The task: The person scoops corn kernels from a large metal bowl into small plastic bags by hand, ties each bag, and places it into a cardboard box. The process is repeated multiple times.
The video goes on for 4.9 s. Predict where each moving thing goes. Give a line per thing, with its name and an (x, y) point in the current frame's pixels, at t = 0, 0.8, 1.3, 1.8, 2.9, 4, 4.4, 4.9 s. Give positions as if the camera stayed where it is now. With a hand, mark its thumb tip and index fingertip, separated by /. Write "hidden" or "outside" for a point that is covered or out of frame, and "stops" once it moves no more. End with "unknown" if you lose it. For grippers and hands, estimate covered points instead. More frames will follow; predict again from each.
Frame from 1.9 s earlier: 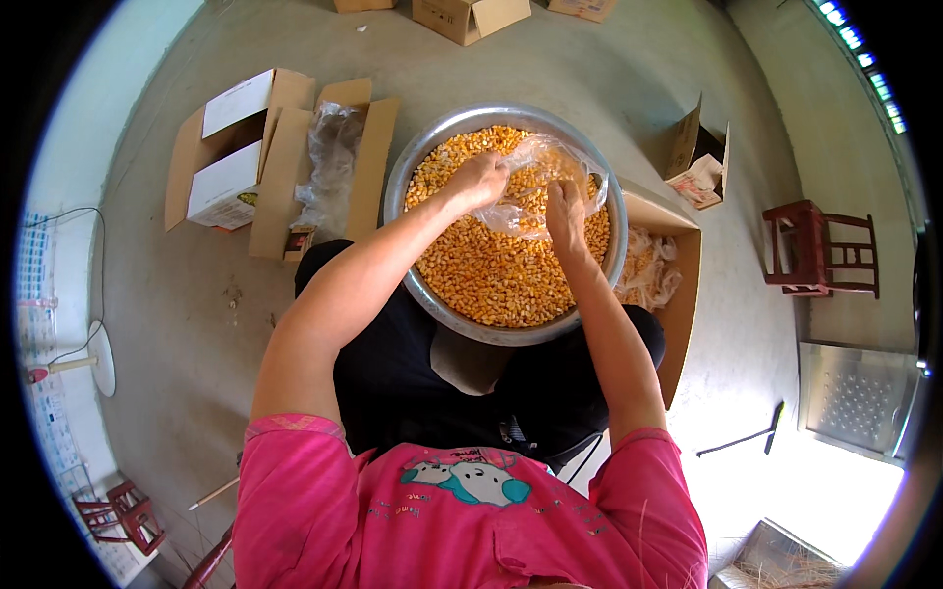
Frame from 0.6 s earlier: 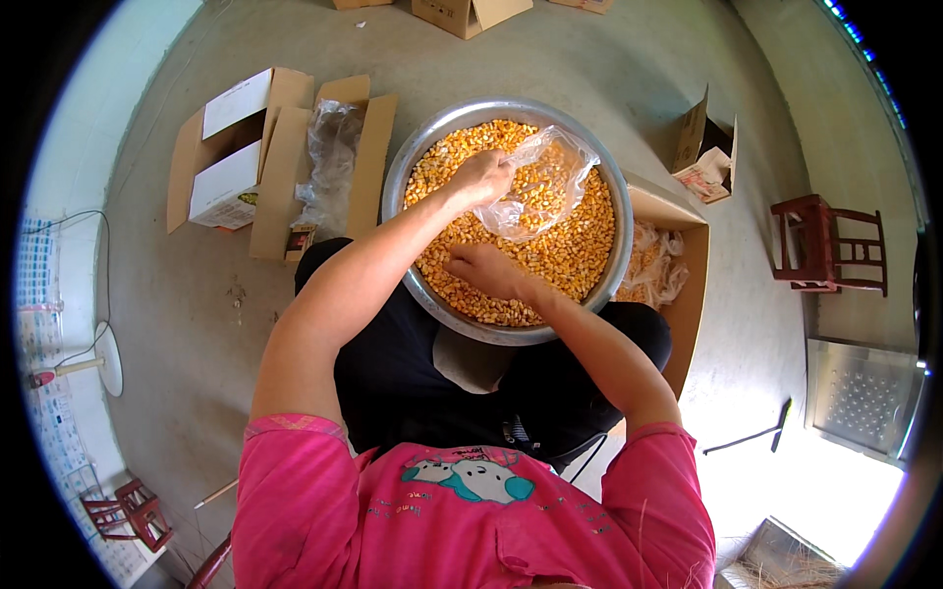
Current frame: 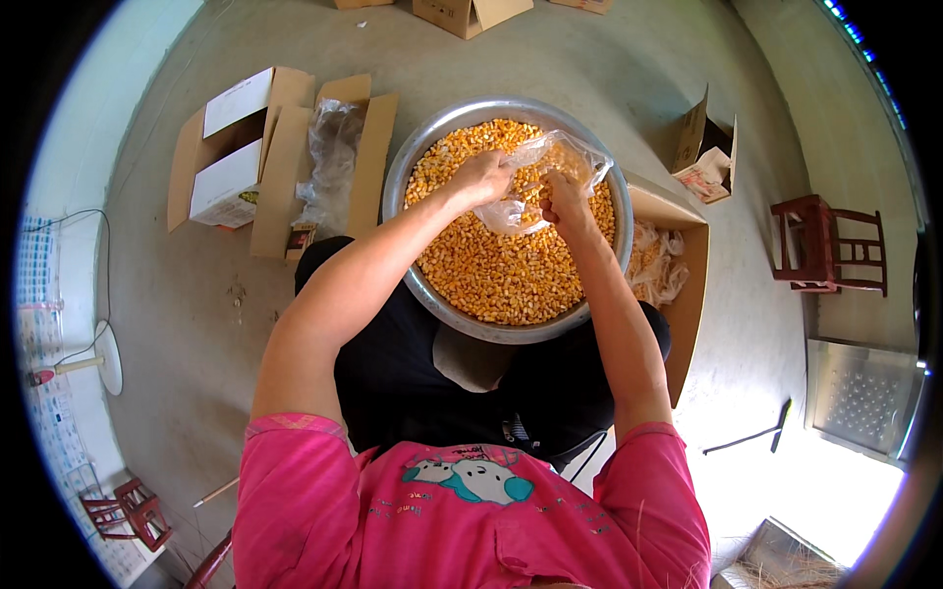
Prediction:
right hand: (549, 169)/(540, 178) (466, 267)/(468, 256) (455, 276)/(469, 268) (450, 278)/(466, 274) (539, 170)/(532, 182) (438, 274)/(430, 246) (440, 284)/(443, 265) (445, 275)/(458, 273)

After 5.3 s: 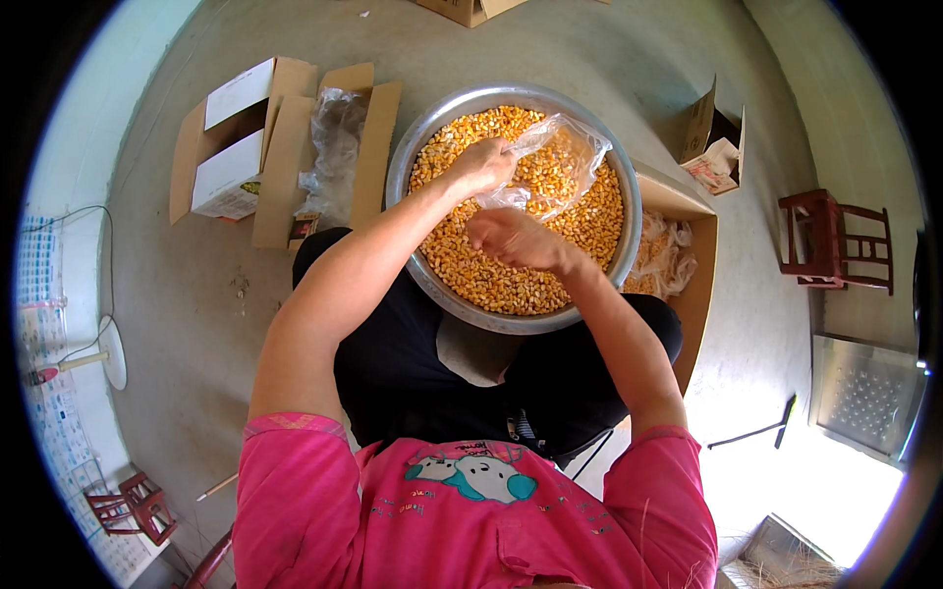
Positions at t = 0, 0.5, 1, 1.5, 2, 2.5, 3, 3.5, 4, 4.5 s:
right hand: (475, 226)/(478, 242) (565, 148)/(556, 151) (533, 164)/(524, 181) (474, 258)/(479, 239) (467, 262)/(480, 256) (469, 257)/(479, 252) (489, 210)/(488, 219) (562, 138)/(550, 142) (501, 189)/(495, 215) (451, 259)/(456, 229)

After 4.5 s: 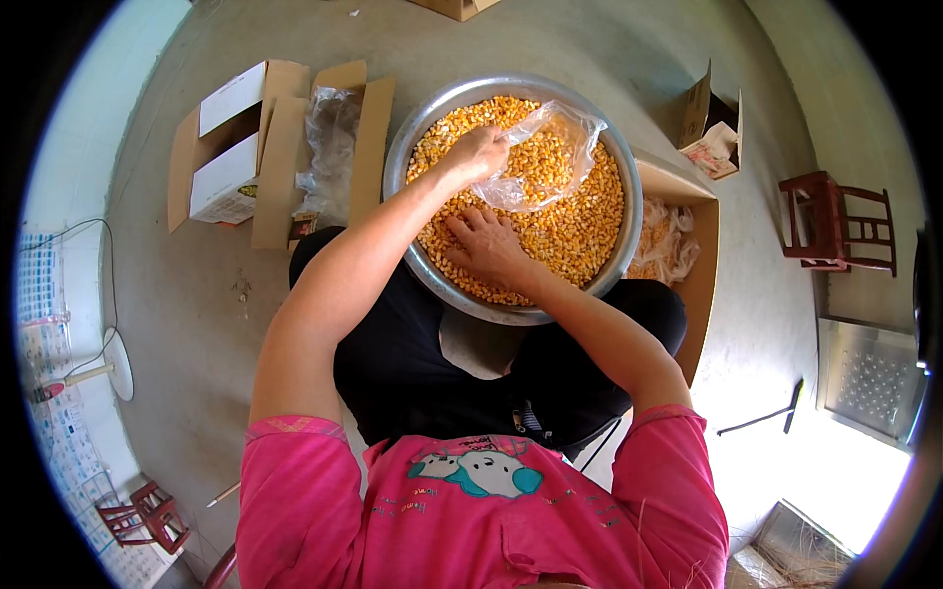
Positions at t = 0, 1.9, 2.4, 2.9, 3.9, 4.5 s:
right hand: (451, 252)/(454, 222) (552, 135)/(540, 147) (473, 248)/(477, 234) (470, 250)/(482, 244) (513, 183)/(510, 187) (555, 121)/(550, 124)

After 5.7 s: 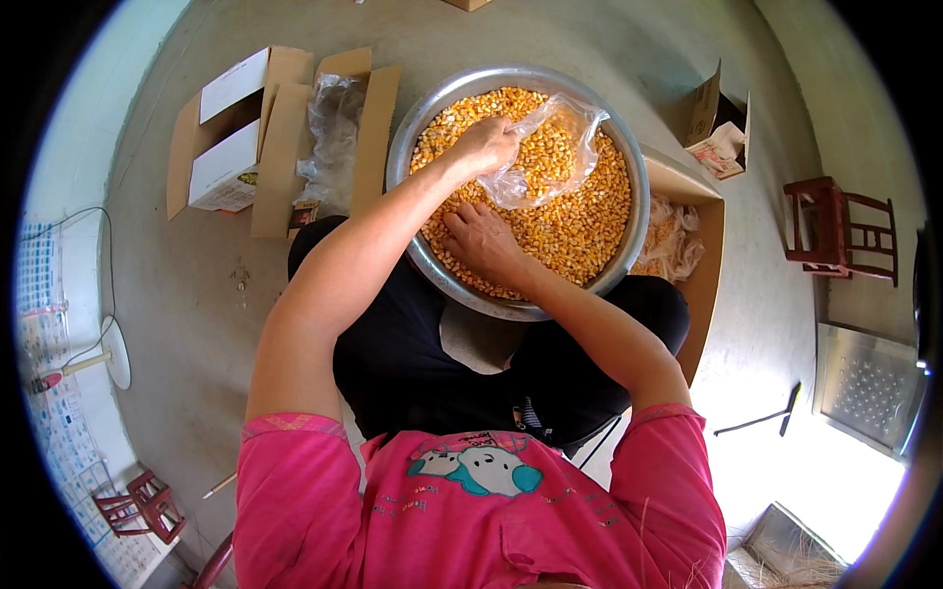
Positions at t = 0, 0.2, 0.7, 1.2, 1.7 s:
right hand: (448, 241)/(453, 223) (450, 242)/(460, 231) (458, 239)/(465, 232) (471, 227)/(468, 233) (554, 142)/(543, 148)

